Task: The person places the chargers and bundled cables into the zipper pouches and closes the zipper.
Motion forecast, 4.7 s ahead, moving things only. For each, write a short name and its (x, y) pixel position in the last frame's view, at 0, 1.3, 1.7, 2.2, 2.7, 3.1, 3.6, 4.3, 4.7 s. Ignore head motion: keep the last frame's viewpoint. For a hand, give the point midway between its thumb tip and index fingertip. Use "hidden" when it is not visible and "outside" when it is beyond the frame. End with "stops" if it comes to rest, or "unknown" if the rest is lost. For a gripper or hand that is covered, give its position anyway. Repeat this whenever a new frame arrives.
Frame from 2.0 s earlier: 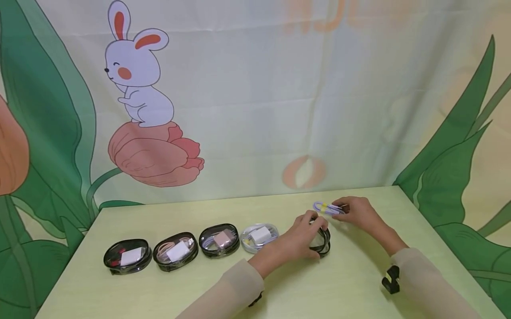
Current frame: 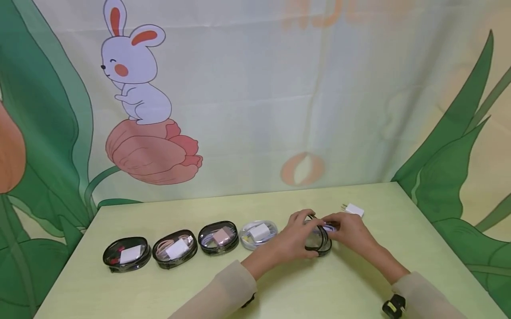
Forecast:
bundled lavender cable: (325, 227) (320, 233) (319, 235) (315, 237) stops
right hand: (311, 219) (308, 227) (309, 227) (308, 232) (308, 232) (309, 233) (313, 221) (331, 206) (335, 203)

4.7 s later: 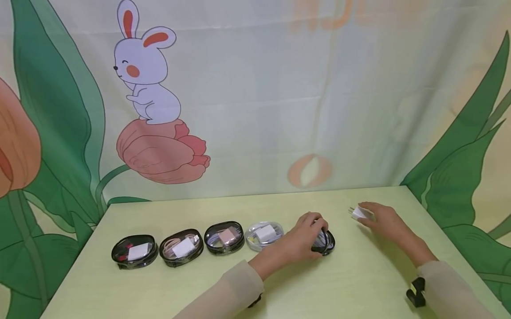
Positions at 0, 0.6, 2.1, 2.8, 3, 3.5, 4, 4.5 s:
white wall charger: (361, 214) (361, 214) (357, 214) (350, 213) (347, 216) (335, 226) (326, 234) (323, 236)
right hand: (342, 206) (344, 208) (340, 207) (333, 206) (331, 209) (319, 219) (314, 223) (313, 221)

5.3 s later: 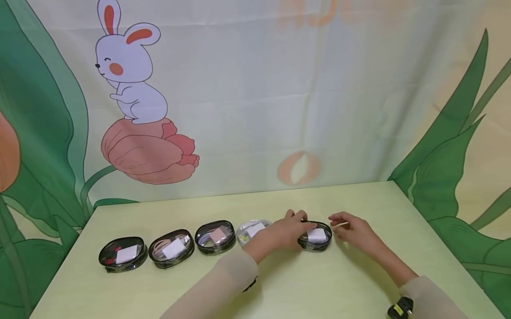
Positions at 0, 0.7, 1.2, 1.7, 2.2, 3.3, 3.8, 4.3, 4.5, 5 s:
right hand: (317, 216) (319, 216) (317, 215) (317, 215) (312, 216) (319, 231) (317, 233) (317, 231) (317, 230) (311, 238)

